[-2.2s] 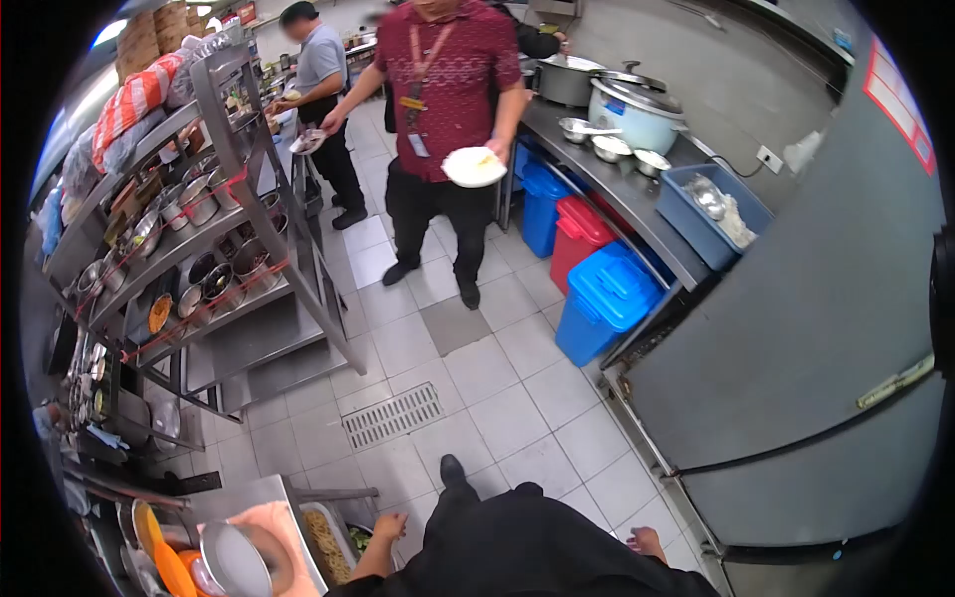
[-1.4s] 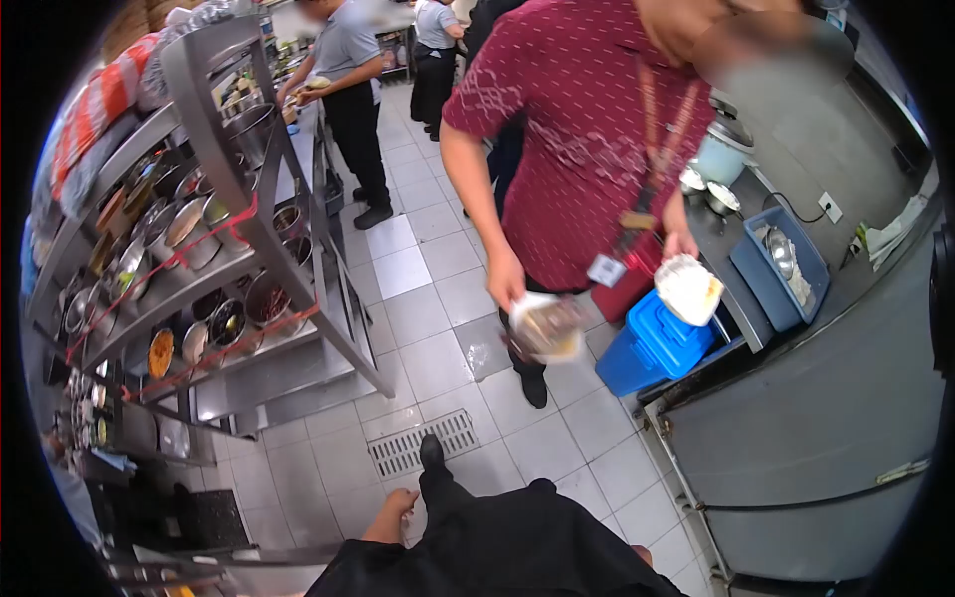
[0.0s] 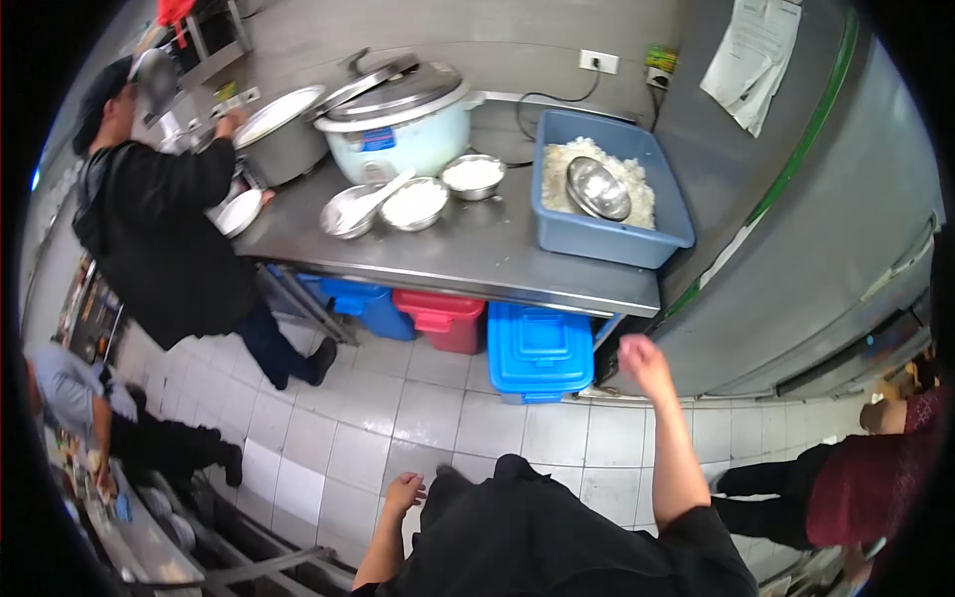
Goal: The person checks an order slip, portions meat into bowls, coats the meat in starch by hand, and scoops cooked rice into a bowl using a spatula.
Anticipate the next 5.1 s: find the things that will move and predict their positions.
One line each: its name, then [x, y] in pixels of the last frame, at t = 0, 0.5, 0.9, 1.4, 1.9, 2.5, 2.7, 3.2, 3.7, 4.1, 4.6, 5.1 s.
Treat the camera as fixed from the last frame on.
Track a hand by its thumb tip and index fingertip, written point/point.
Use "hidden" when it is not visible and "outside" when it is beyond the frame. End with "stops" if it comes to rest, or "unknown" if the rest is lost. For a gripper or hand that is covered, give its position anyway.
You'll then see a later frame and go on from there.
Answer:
steel mixing bowl: [598, 188] [606, 196] [549, 171] [490, 208] [499, 167] [499, 167] [499, 167] [504, 163] [508, 149] [491, 129] [554, 116] [582, 116]
steel mixing bowl: [595, 193] [600, 201] [545, 174] [489, 210] [498, 205] stops
white slotted rice spatula: [375, 200] [375, 200] [375, 200] [383, 184] [477, 160] [592, 137] [609, 152] [608, 179] [585, 192] [594, 193] [621, 126] [609, 207]
left hand: [422, 475]/[422, 478] [436, 305]/[440, 310] [443, 184]/[445, 187] [391, 180]/[386, 170] [459, 157]/[455, 147] [463, 208]/[452, 210] [465, 212]/[454, 205] [474, 177]/[469, 175] [491, 170]/[485, 169] [470, 155]/[465, 150] [525, 128]/[520, 134] [560, 133]/[558, 141]
right hand: [625, 350]/[622, 350] [621, 208]/[630, 216] [572, 157]/[574, 158] [494, 176]/[493, 172] [488, 152]/[469, 158] [589, 144]/[586, 147] [619, 158]/[617, 152] [614, 177]/[613, 180] [589, 188]/[590, 193] [599, 190]/[599, 200] [635, 136]/[637, 130] [617, 202]/[613, 205]

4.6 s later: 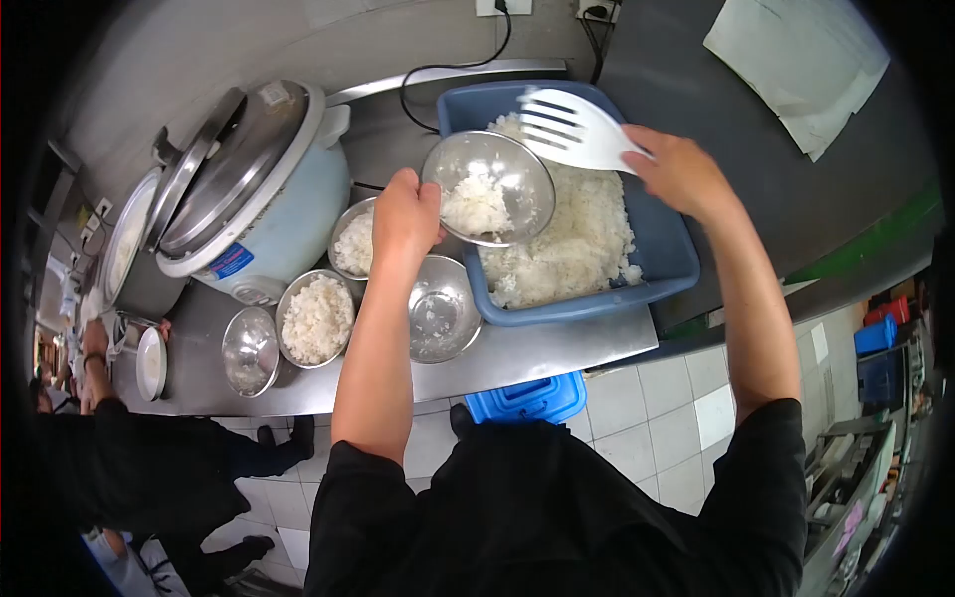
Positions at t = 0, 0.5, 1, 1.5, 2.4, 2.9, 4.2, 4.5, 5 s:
steel mixing bowl: [488, 188] [527, 136] [524, 137] [525, 147] [566, 199] [552, 186] [526, 144] [512, 135] [506, 133]
white slotted rice spatula: [600, 143] [580, 242] [560, 267] [610, 216] [632, 198] [618, 231] [658, 207] [617, 219] [577, 277]
left hand: [430, 185]/[424, 198] [486, 156]/[486, 170] [489, 155]/[486, 170] [478, 163]/[468, 171] [511, 191]/[502, 197] [508, 185]/[497, 189] [473, 168]/[471, 180] [462, 165]/[464, 178] [459, 165]/[461, 178]
right hand: [630, 163]/[625, 141] [596, 248]/[587, 243] [571, 277]/[559, 272] [620, 225]/[612, 224] [656, 221]/[649, 200] [652, 244]/[630, 223] [689, 245]/[675, 219] [654, 234]/[630, 222] [622, 279]/[602, 277]

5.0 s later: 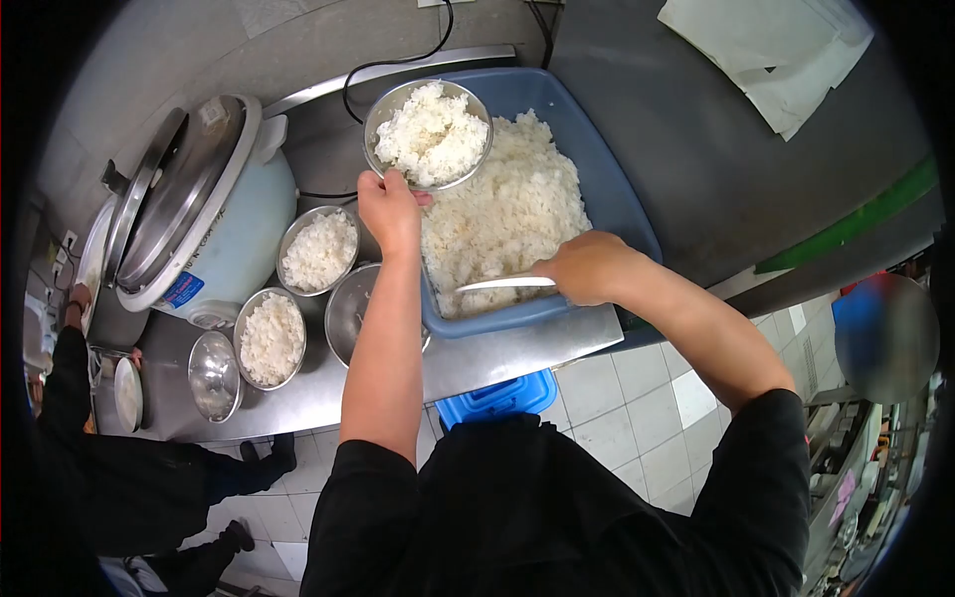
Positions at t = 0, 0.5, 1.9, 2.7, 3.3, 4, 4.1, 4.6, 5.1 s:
steel mixing bowl: [428, 134] [433, 137] [438, 140] [440, 139] [441, 140] [435, 136] [432, 135] [433, 135] [413, 21]
white slotted rice spatula: [521, 282] [603, 204] [599, 199] [594, 162] [596, 213] [568, 202] [571, 207] [590, 234] [590, 234]
left hand: [391, 171]/[394, 184] [395, 168]/[398, 184] [401, 168]/[402, 186] [403, 167]/[404, 183] [403, 167]/[405, 182] [399, 167]/[401, 181] [398, 167]/[400, 181] [396, 166]/[399, 181] [335, 48]/[341, 61]
right hand: [574, 278]/[552, 277] [612, 217]/[626, 218] [647, 215]/[645, 211] [617, 185]/[635, 190] [627, 220]/[628, 213] [568, 226]/[575, 197] [535, 216]/[541, 178] [533, 214]/[534, 195] [600, 219]/[597, 201]

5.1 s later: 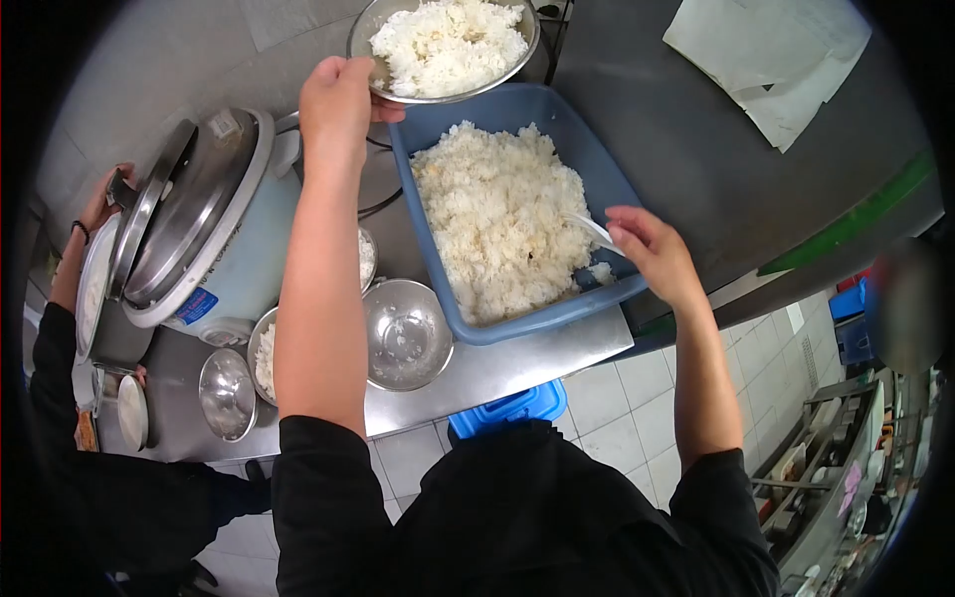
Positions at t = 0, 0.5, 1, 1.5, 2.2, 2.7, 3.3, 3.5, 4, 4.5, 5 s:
steel mixing bowl: [445, 42] [499, 218] [524, 255] [510, 236] [504, 230] [500, 227] [458, 197] [475, 202] [420, 190] [515, 274] [659, 452]
left hand: [368, 64]/[373, 78] [437, 216]/[431, 237] [467, 254]/[458, 264] [454, 246]/[444, 257] [451, 230]/[442, 246] [447, 226]/[442, 243] [404, 209]/[403, 224] [419, 215]/[416, 232] [369, 212]/[371, 225] [446, 266]/[435, 281] [620, 426]/[613, 411]
right hand: [617, 231]/[612, 215] [600, 274]/[600, 248] [523, 244]/[516, 203] [507, 289]/[517, 255] [514, 244]/[515, 220] [507, 227]/[520, 213] [522, 225]/[529, 204] [485, 240]/[489, 214] [546, 209]/[539, 191] [609, 291]/[604, 281] [675, 484]/[674, 490]

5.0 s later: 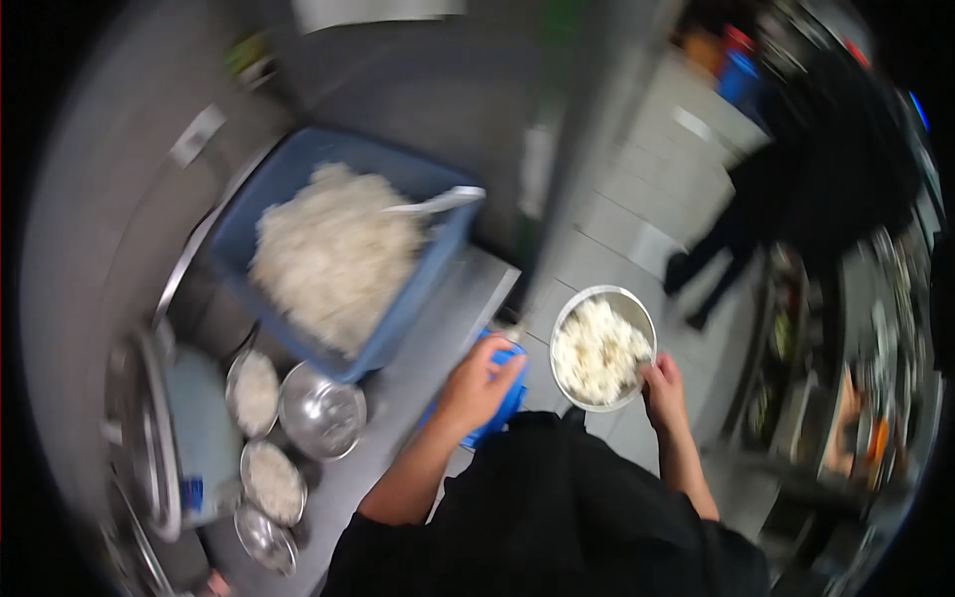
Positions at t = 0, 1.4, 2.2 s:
steel mixing bowl: [603, 348] [898, 430] [886, 438]
left hand: [520, 361]/[510, 350] [800, 268]/[793, 267] [789, 302]/[784, 298]
right hand: [642, 364]/[648, 370] [893, 443]/[890, 442] [885, 453]/[881, 455]

